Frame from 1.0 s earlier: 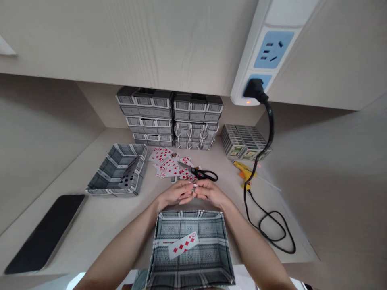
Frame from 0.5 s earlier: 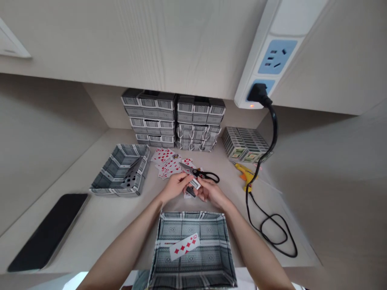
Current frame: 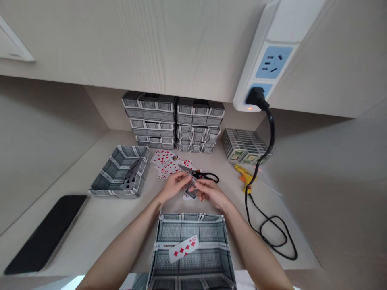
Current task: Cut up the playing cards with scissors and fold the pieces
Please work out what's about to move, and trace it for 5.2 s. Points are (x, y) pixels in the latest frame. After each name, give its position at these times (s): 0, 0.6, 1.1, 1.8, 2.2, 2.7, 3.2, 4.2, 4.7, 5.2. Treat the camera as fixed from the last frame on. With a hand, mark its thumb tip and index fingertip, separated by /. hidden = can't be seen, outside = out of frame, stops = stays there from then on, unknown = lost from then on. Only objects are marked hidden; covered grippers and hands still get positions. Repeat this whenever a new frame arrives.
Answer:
black-handled scissors: (199, 174) (199, 174) (200, 177) (208, 164) (206, 172) (202, 176) (191, 182) stops
red diamond playing card: (192, 183) (195, 179) (189, 171) (179, 165) (178, 165) (178, 165) (179, 167) stops
left hand: (191, 178)/(191, 181) (193, 180)/(192, 182) (187, 173)/(183, 176) (181, 167)/(180, 168) (180, 167)/(180, 169) (178, 166)/(181, 171) (179, 168)/(181, 177) stops
right hand: (196, 184)/(191, 185) (198, 181)/(196, 186) (207, 184)/(204, 178) (219, 177)/(214, 173) (214, 187)/(207, 168) (212, 188)/(199, 180) (205, 192)/(193, 191) (204, 194)/(197, 196) (203, 194)/(197, 199) (204, 194)/(192, 194)

